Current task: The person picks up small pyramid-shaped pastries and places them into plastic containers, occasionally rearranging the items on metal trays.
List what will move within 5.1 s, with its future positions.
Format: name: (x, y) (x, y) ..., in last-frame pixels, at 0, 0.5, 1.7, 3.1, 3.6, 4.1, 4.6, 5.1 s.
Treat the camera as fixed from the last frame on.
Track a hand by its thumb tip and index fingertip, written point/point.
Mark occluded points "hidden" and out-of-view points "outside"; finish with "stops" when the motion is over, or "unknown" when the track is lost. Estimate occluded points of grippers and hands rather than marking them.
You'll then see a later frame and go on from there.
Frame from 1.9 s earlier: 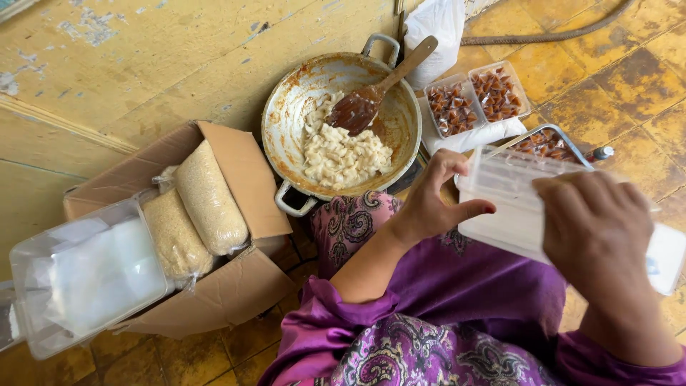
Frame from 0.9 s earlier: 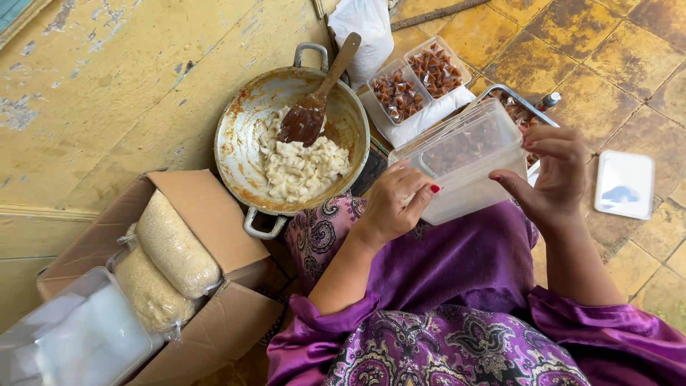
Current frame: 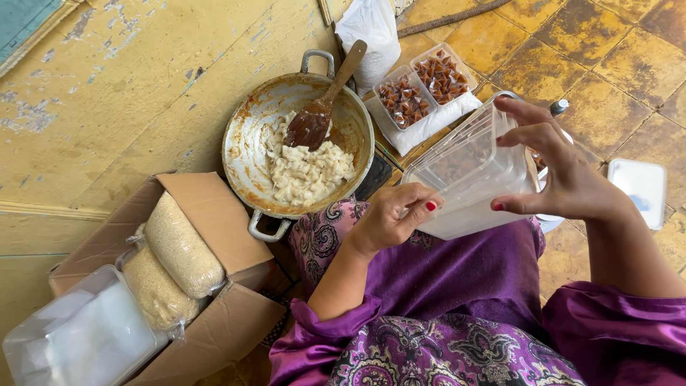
clear plastic container: (463, 172) (325, 114) (407, 128) (443, 126) (468, 129) (471, 131) (488, 122) (449, 133)
clear plastic container: (476, 180) (486, 159) (631, 113) (625, 98) stops
handful of brown pyramid pastries: hidden hidden hidden hidden (508, 143) (520, 151) (484, 131) (450, 135)
left hand: (432, 205)/(439, 202) (336, 172)/(344, 167) (392, 147)/(394, 142) (421, 118)/(410, 126) (456, 116)/(432, 125) (465, 120)/(437, 128) (474, 110)/(457, 119) (429, 124)/(416, 131)
right hand: (499, 206)/(503, 140) (511, 177)/(532, 131) (608, 142)/(622, 131) (504, 148)/(528, 135) (487, 152)/(507, 139) (512, 148)/(517, 143) (481, 139)/(480, 124) (458, 179)/(469, 155)

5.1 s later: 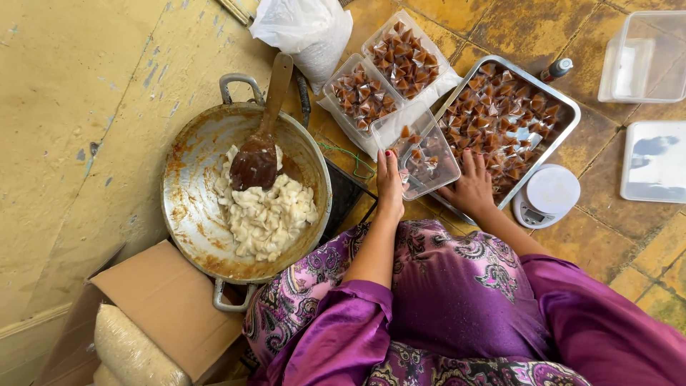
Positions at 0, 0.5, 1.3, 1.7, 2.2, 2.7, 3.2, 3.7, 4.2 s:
clear plastic container: (416, 150) (420, 152) (426, 154) (436, 159) (434, 158) (426, 160) (422, 158) (441, 160) (425, 150)
left hand: (389, 149)/(379, 149) (392, 149)/(383, 149) (402, 150)/(390, 150) (419, 157)/(401, 156) (409, 154)/(398, 150) (400, 157)/(390, 150) (398, 155)/(388, 153) (419, 154)/(407, 151) (396, 150)/(391, 149)
right hand: (439, 189)/(449, 157) (455, 176)/(455, 155) (460, 168)/(462, 155) (467, 157)/(465, 139) (465, 125)/(483, 91) (459, 150)/(471, 124) (468, 152)/(471, 136) (466, 147)/(468, 130) (488, 142)/(519, 124)

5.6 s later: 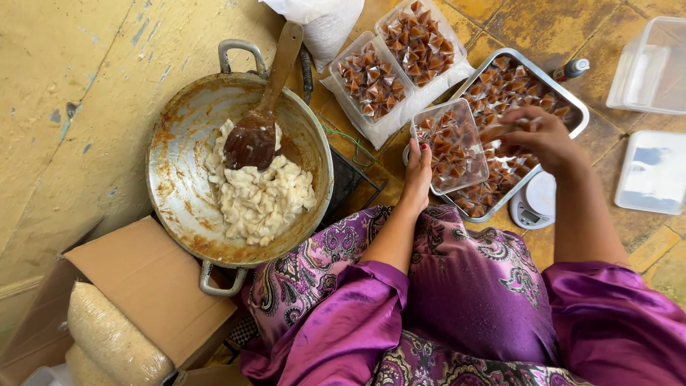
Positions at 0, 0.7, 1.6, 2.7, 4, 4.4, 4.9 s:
clear plastic container: (450, 146) (510, 136) (479, 155) (440, 129) (457, 140) (425, 125) (431, 126)
left hand: (426, 146)/(410, 137) (418, 162)/(420, 131) (424, 151)/(434, 153) (391, 136)/(388, 134) (414, 133)/(408, 126) (379, 136)/(377, 132) (386, 134)/(382, 131)
right hand: (501, 136)/(501, 123) (547, 156)/(547, 138) (543, 134)/(528, 131) (472, 170)/(487, 151) (528, 121)/(527, 106) (441, 195)/(455, 164) (458, 180)/(469, 157)

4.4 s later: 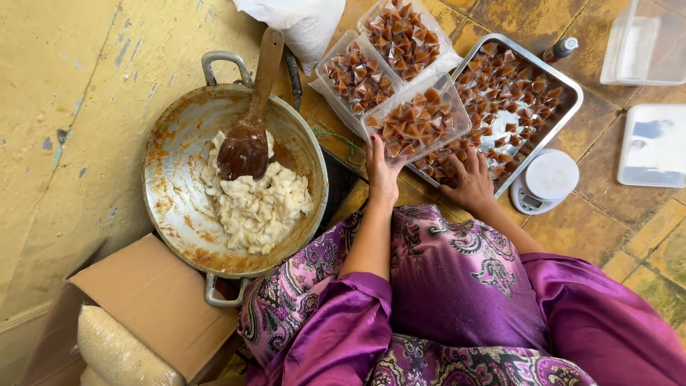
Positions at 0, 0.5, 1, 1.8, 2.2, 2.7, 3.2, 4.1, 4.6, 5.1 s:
clear plastic container: (416, 120) (423, 121) (422, 125) (435, 121) (407, 118) (420, 119) (418, 126) (420, 121) (427, 121) (419, 123)
left hand: (371, 135)/(370, 131) (377, 132)/(374, 130) (379, 134)/(374, 134) (387, 127)/(384, 121) (366, 133)/(362, 131) (376, 130)/(371, 126) (379, 133)/(371, 136) (376, 133)/(374, 130) (379, 133)/(378, 129) (377, 135)/(373, 133)
right hand: (440, 188)/(451, 156) (456, 172)/(464, 148) (472, 153)/(474, 148) (503, 109)/(505, 97) (432, 166)/(440, 137) (460, 160)/(459, 138) (478, 139)/(481, 131) (439, 183)/(442, 152) (455, 175)/(453, 146) (470, 149)/(470, 137)

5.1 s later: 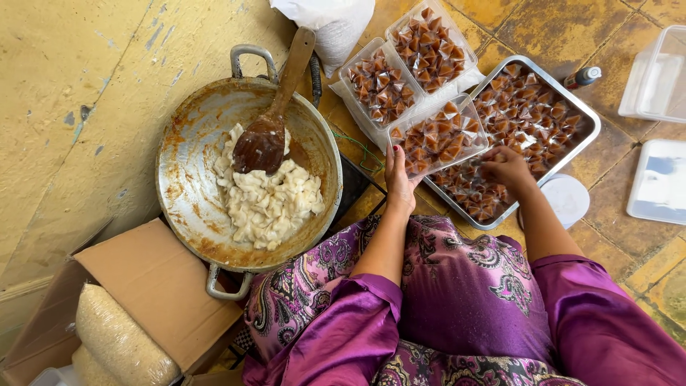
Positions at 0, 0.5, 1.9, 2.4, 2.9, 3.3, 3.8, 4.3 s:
clear plastic container: (436, 136) (476, 140) (449, 270) (425, 259) (409, 238) (422, 257) (460, 275) (515, 219)
left hand: (394, 144)/(389, 142) (428, 150)/(419, 140) (330, 318)/(386, 222) (343, 289)/(353, 210) (331, 274)/(346, 199) (332, 285)/(359, 203) (369, 303)/(369, 185) (424, 235)/(428, 164)
right hand: (482, 167)/(483, 155) (460, 141)/(456, 127) (538, 259)/(503, 209) (511, 254)/(520, 238) (429, 277)/(420, 268) (537, 234)/(535, 162) (549, 308)/(497, 214) (600, 204)/(572, 161)

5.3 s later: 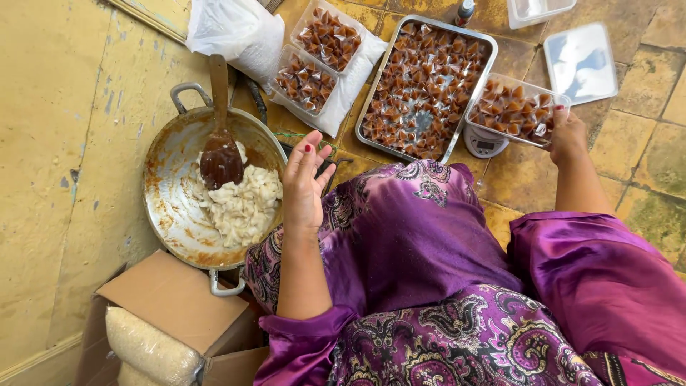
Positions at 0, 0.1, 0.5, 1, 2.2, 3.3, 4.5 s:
clear plastic container: (517, 110) (508, 108) (428, 107) (391, 102) (484, 99) (527, 113) (515, 102)
white digital kitchen scale: (488, 135) (488, 135) (488, 135) (488, 129) (506, 139) stops
left hand: (311, 147)/(319, 134) (323, 146)/(330, 133) (387, 101)/(373, 101) (337, 107)/(364, 106) (423, 110)/(404, 90) (212, 230)/(214, 230) unknown
right hand: (558, 102)/(550, 108) (548, 101)/(539, 108) (464, 67)/(460, 79) (469, 130)/(488, 96) (533, 112)/(524, 102) (557, 131)/(559, 126) (571, 130)/(569, 121)

